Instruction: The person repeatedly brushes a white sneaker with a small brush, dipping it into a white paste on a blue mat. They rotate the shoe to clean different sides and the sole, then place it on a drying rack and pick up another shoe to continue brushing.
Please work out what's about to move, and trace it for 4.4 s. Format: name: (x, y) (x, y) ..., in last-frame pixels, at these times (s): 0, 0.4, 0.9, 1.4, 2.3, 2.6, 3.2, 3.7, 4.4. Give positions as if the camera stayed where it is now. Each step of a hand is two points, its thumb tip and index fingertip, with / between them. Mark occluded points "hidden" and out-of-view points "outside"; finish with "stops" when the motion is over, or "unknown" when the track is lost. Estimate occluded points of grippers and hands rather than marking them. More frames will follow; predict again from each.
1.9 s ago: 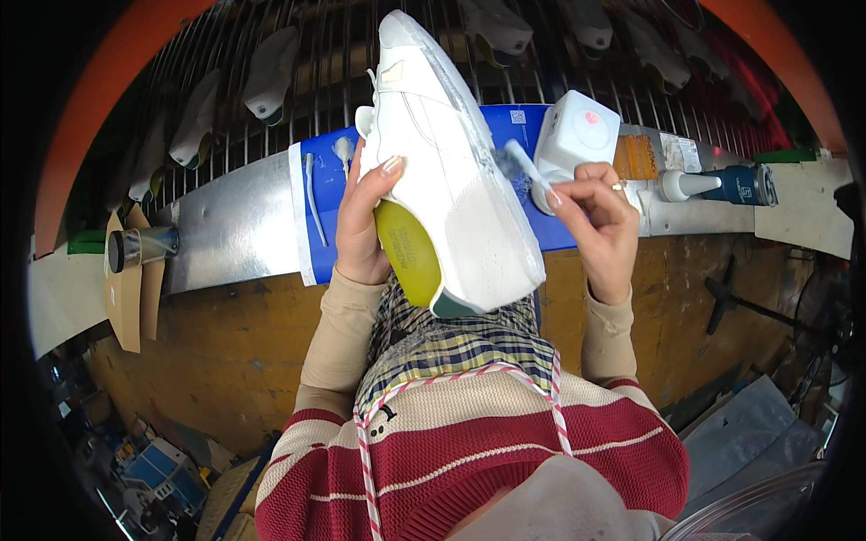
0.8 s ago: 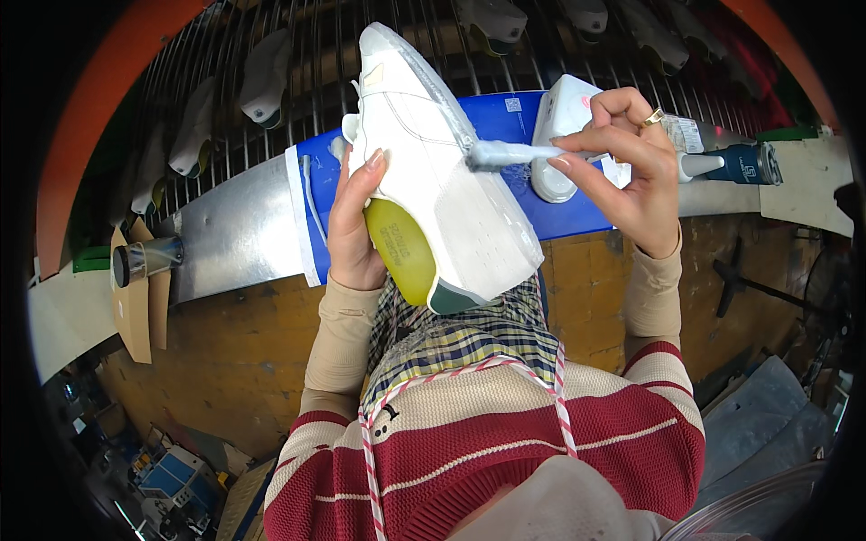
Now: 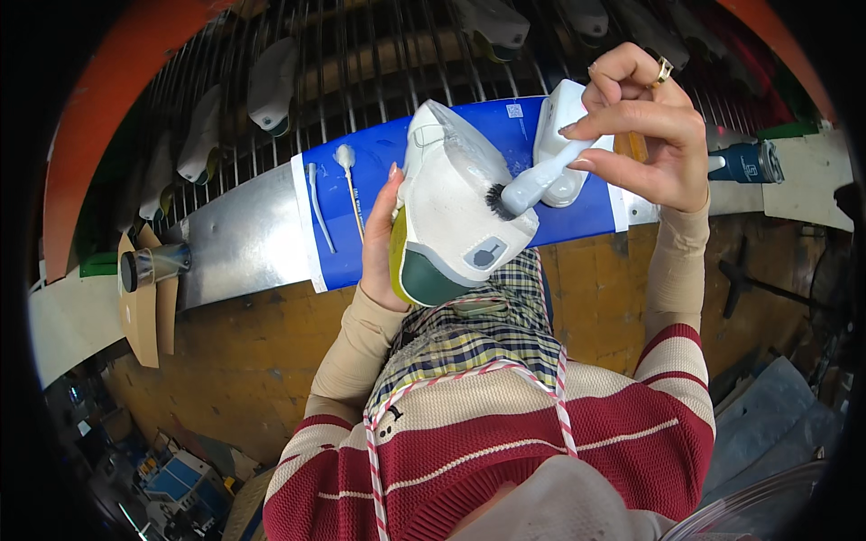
white sneaker on a green last: (453, 210) (438, 236) (447, 261) (456, 265) (407, 165) (409, 171) (394, 51) (400, 33) (389, 7)
small pale brush with dark bristles: (547, 170) (503, 173) (446, 203) (446, 221) (434, 205) (515, 29) (560, 67) (562, 70) (595, 66)
left hand: (390, 178)/(440, 157) (412, 229)/(460, 218) (451, 268)/(504, 276) (468, 279)/(519, 294) (373, 163)/(436, 144) (361, 167)/(433, 147) (383, 69)/(406, 54) (390, 67)/(399, 51) (375, 21)/(403, 16)
right hand: (575, 170)/(573, 132) (536, 168)/(518, 119) (469, 169)/(441, 136) (485, 199)/(443, 161) (483, 198)/(484, 173) (536, 49)/(550, 38) (568, 82)/(578, 88) (570, 84)/(578, 85) (596, 74)/(599, 74)

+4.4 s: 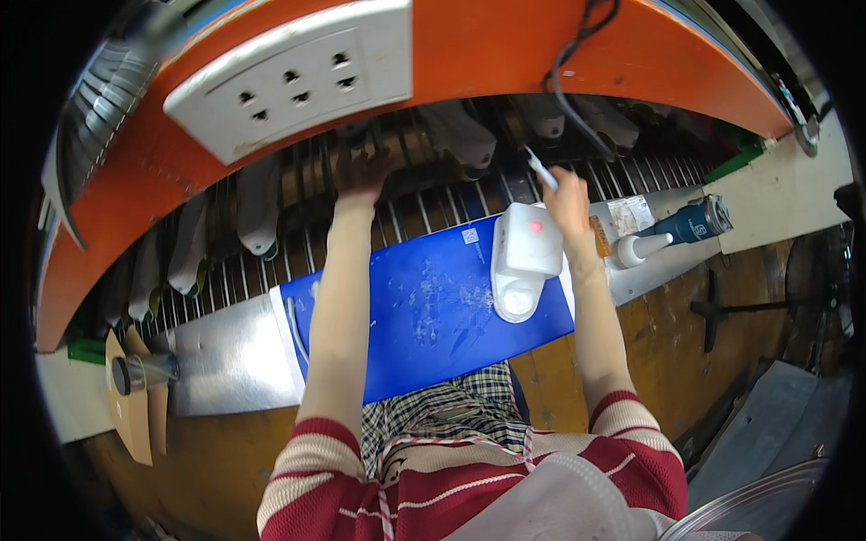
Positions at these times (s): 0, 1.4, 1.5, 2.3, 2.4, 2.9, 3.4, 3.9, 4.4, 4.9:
white sneaker on a green last: (260, 206) (260, 206) (260, 206) (260, 206) (260, 206) (260, 206) (260, 206) (260, 206) (273, 189) (228, 256)
small pale brush with dark bristles: (543, 170) (485, 117) (482, 122) (448, 212) (469, 302) (507, 375) (521, 349) (463, 349) (423, 367) (440, 314)
left hand: (342, 144)/(366, 136) (443, 417)/(442, 408) (448, 416)/(447, 409) (516, 424)/(512, 418) (438, 414)/(434, 410) (358, 368)/(349, 362) (380, 369)/(370, 359) (379, 389)/(369, 387) (292, 184)/(272, 173) (205, 271)/(220, 245)
right hand: (544, 179)/(547, 177) (507, 131)/(504, 122) (504, 132)/(500, 121) (471, 218)/(449, 199) (483, 307)/(459, 299) (502, 380)/(505, 373) (518, 356)/(514, 345) (465, 355)/(463, 347) (427, 367)/(420, 355) (425, 325)/(408, 324)

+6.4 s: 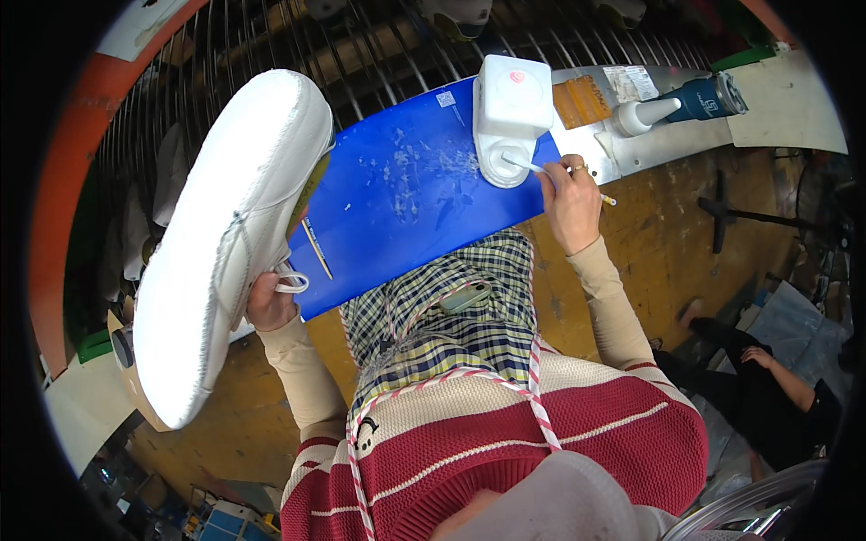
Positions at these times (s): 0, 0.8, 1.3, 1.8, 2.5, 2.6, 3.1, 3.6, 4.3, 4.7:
white sneaker on a green last: (237, 237) (305, 244) (329, 221) (273, 229) (264, 246) (261, 247) (238, 230) (239, 238) (222, 227) (231, 208)
small pale brush with dark bristles: (530, 166) (533, 173) (483, 119) (369, 65) (375, 72) (382, 102) (395, 121) (376, 98) (395, 150) (407, 178)
left hand: (266, 275)/(245, 226) (319, 213)/(280, 174) (334, 197)/(299, 171) (332, 214)/(312, 209) (325, 221)/(314, 220) (323, 218)/(307, 216) (308, 191)/(279, 181) (311, 201)/(292, 194) (294, 190)/(263, 185) (293, 170)/(249, 159)
right hand: (543, 175)/(549, 172) (546, 176)/(552, 174) (497, 132)/(483, 130) (399, 86)/(398, 61) (415, 76)/(403, 44) (417, 99)/(408, 66) (413, 150)/(405, 130) (407, 112)/(403, 87) (431, 148)/(423, 122) (435, 205)/(425, 182)

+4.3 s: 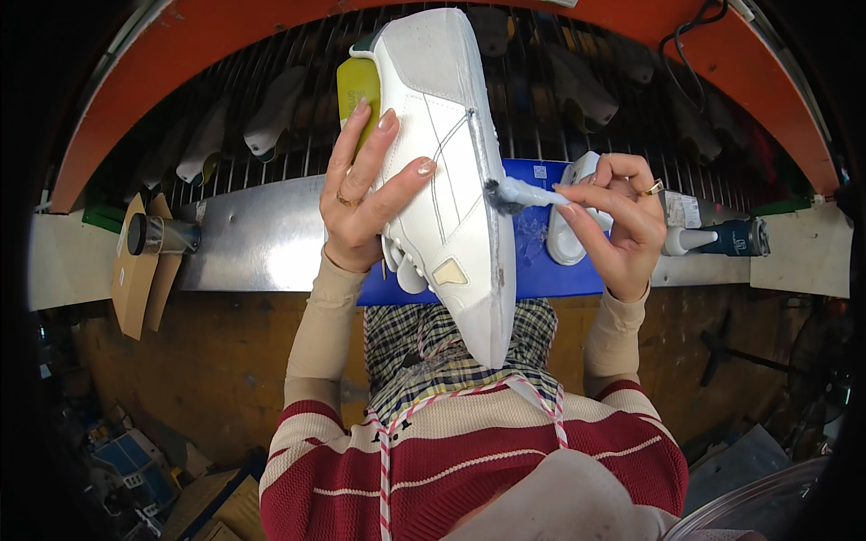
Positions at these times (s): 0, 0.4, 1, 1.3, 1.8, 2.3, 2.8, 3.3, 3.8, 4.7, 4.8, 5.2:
white sneaker on a green last: (444, 176) (440, 166) (438, 174) (434, 170) (449, 172) (448, 171) (446, 172) (443, 173) (448, 179) (471, 163) (470, 161) (465, 167)
small pale brush with dark bristles: (536, 196) (528, 220) (531, 182) (536, 229) (588, 168) (547, 201) (556, 202) (550, 251) (588, 248) (572, 248) (568, 246) (561, 222)
left hand: (435, 185)/(437, 167) (438, 169)/(430, 140) (437, 176)/(432, 149) (433, 168)/(426, 139) (445, 174)/(444, 141) (439, 162)/(437, 129) (431, 159)/(444, 132) (424, 155)/(436, 121) (429, 166)/(416, 116) (452, 152)/(455, 107) (448, 150)/(454, 105) (428, 150)/(452, 112)
right hand: (559, 207)/(566, 187) (538, 249)/(542, 229) (557, 196)/(563, 177) (559, 235)/(564, 212) (512, 251)/(545, 154) (541, 228)/(543, 197) (557, 224)/(565, 203) (561, 251)/(562, 235) (597, 259)/(604, 261) (578, 261)/(573, 253) (575, 261)/(578, 249) (574, 241)/(583, 225)

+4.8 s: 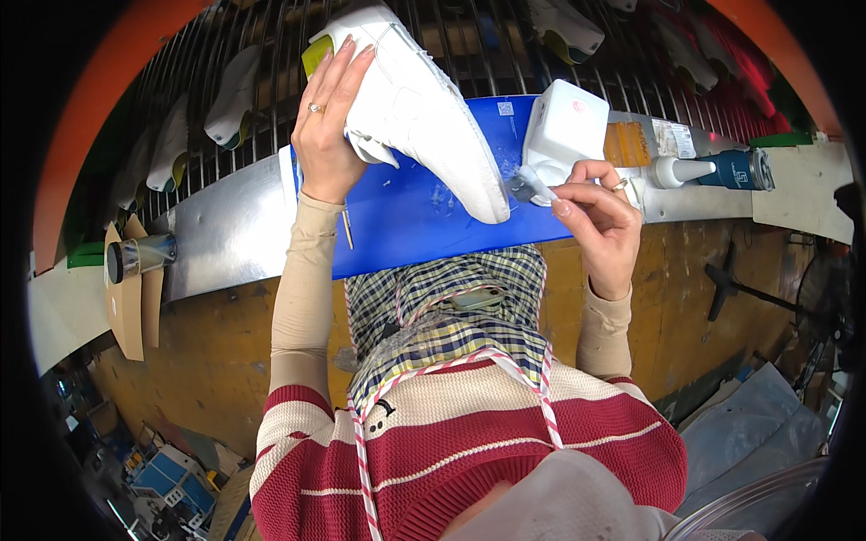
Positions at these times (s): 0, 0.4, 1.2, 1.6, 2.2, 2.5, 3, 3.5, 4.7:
white sneaker on a green last: (409, 108) (403, 116) (406, 128) (404, 132) (404, 134) (408, 142) (425, 164) (428, 194) (376, 153)
small pale brush with dark bristles: (539, 188) (523, 160) (519, 140) (533, 175) (526, 159) (534, 172) (531, 183) (504, 199) (560, 191)
left hand: (386, 101)/(376, 52) (362, 107)/(372, 60) (369, 119)/(376, 69) (379, 137)/(370, 70) (369, 138)/(364, 71) (375, 153)/(368, 86) (381, 193)/(383, 121) (385, 260)/(404, 210) (346, 170)/(336, 133)
right hand: (549, 204)/(550, 190) (542, 182)/(549, 162) (541, 155)/(547, 129) (551, 180)/(557, 150) (543, 171)/(545, 144) (551, 176)/(557, 143) (550, 177)/(561, 137) (536, 187)/(540, 151) (569, 191)/(557, 197)

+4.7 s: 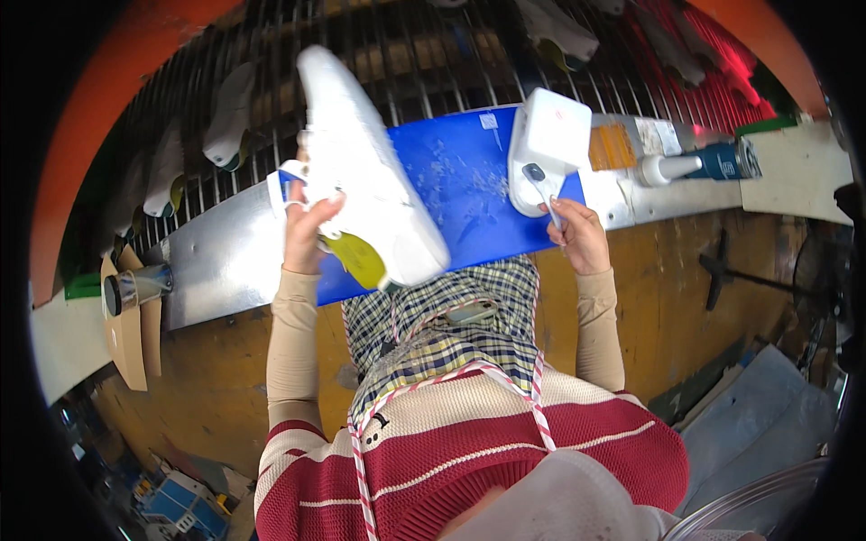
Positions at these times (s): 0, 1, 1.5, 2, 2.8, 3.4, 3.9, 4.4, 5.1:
white sneaker on a green last: (363, 176) (424, 195) (419, 194) (421, 182) (420, 194) (422, 193) (414, 195) (407, 193) (399, 200)
small pale brush with dark bristles: (547, 200) (471, 44) (485, 90) (476, 81) (472, 84) (482, 100) (506, 160) (502, 176) (492, 168)
left hand: (334, 196)/(322, 159) (405, 268)/(370, 156) (398, 265)/(366, 150) (388, 224)/(373, 144) (384, 232)/(366, 163) (379, 232)/(370, 164) (368, 216)/(366, 154) (351, 201)/(356, 150) (340, 205)/(353, 157)
right hand: (556, 199)/(544, 206) (498, 61)/(508, 45) (513, 99)/(521, 72) (489, 113)/(491, 100) (500, 102)/(513, 82) (510, 115)/(523, 90) (525, 162)/(534, 132) (527, 197)/(535, 172) (522, 174)/(529, 146)

